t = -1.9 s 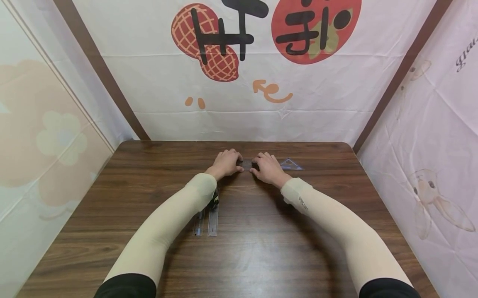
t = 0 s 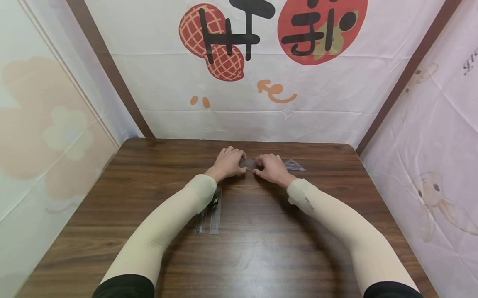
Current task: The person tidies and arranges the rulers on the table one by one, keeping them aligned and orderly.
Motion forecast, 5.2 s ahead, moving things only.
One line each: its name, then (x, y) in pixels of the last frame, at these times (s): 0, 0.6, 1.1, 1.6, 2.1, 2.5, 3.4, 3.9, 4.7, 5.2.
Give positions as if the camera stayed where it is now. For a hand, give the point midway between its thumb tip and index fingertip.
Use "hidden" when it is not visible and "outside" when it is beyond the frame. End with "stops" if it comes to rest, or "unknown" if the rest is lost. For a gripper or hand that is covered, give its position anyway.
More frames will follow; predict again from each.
clear protractor: (250, 165) (250, 168) (248, 176) (247, 183) (244, 191) (242, 197) (241, 210) (239, 216) stops
left hand: (237, 164) (237, 168) (235, 176) (233, 183) (231, 191) (229, 197) (228, 210) (226, 215) stops
right hand: (244, 167) (245, 171) (246, 177) (244, 185) (243, 194) (241, 200) (239, 213) (238, 218) stops

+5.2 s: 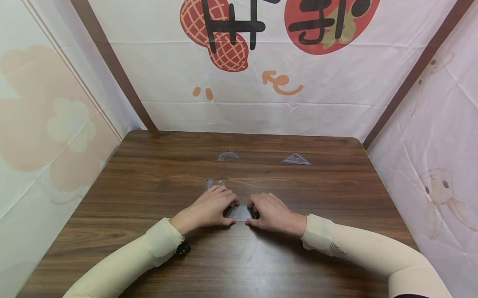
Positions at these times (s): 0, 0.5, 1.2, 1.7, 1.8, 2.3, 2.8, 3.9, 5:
left hand: (226, 213) (226, 213) (227, 204) (222, 189) (222, 185) (215, 168) (213, 158) stops
right hand: (238, 215) (238, 216) (234, 209) (230, 190) (230, 187) (229, 171) (229, 161) (225, 157) (222, 156)

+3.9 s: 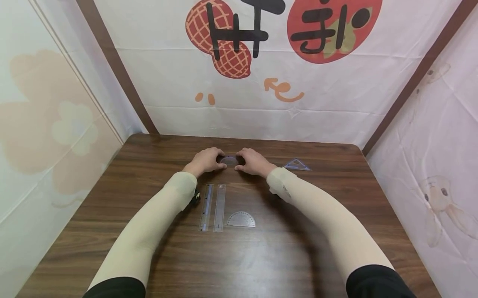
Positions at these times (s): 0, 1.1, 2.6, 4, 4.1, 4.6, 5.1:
purple-tinted protractor: (230, 161) (229, 160) (229, 162) (233, 165) (234, 166) (237, 170) (241, 175)
left hand: (216, 160) (216, 160) (216, 161) (219, 165) (220, 166) (223, 170) (227, 175)
right hand: (226, 162) (223, 160) (224, 162) (228, 166) (229, 166) (233, 171) (237, 175)

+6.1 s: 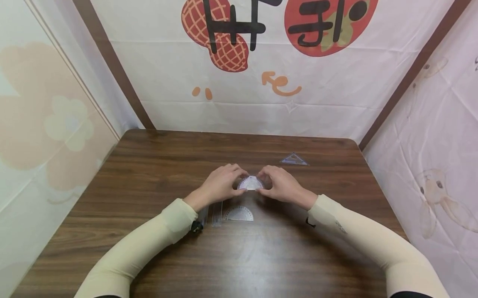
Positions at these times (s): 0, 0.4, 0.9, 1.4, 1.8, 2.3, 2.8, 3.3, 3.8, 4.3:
purple-tinted protractor: (251, 183) (255, 188) (260, 194) (263, 203) (266, 209) (268, 212) stops
left hand: (238, 183) (242, 188) (247, 194) (250, 202) (252, 209) (255, 212) stops
right hand: (248, 184) (252, 189) (255, 194) (259, 203) (262, 211) (265, 214) stops

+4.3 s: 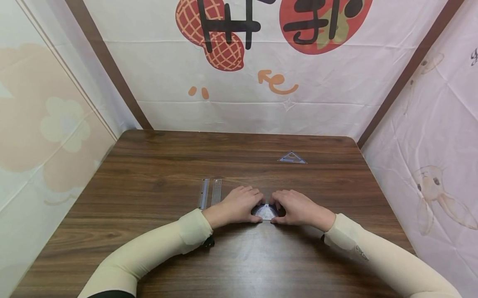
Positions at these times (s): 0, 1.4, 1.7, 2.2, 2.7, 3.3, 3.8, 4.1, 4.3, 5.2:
left hand: (252, 213) (260, 199) (262, 190) (265, 176) (268, 167) (273, 160) (275, 158) stops
right hand: (262, 214) (265, 200) (269, 192) (277, 179) (283, 169) (289, 162) stops

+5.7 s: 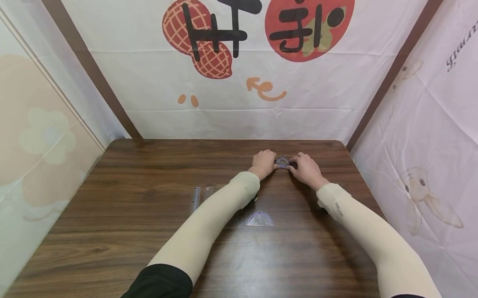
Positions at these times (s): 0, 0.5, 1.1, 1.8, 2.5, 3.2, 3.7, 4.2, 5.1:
blue triangle ruler: (282, 164) (282, 164) (283, 164) (283, 164) (283, 162) (282, 163) (283, 165) (283, 170) (282, 180)
left hand: (267, 164) (267, 164) (269, 163) (268, 163) (269, 162) (268, 161) (268, 164) (269, 169) (267, 181)
right hand: (279, 165) (279, 165) (280, 166) (279, 165) (278, 165) (277, 166) (279, 168) (280, 173) (280, 183)

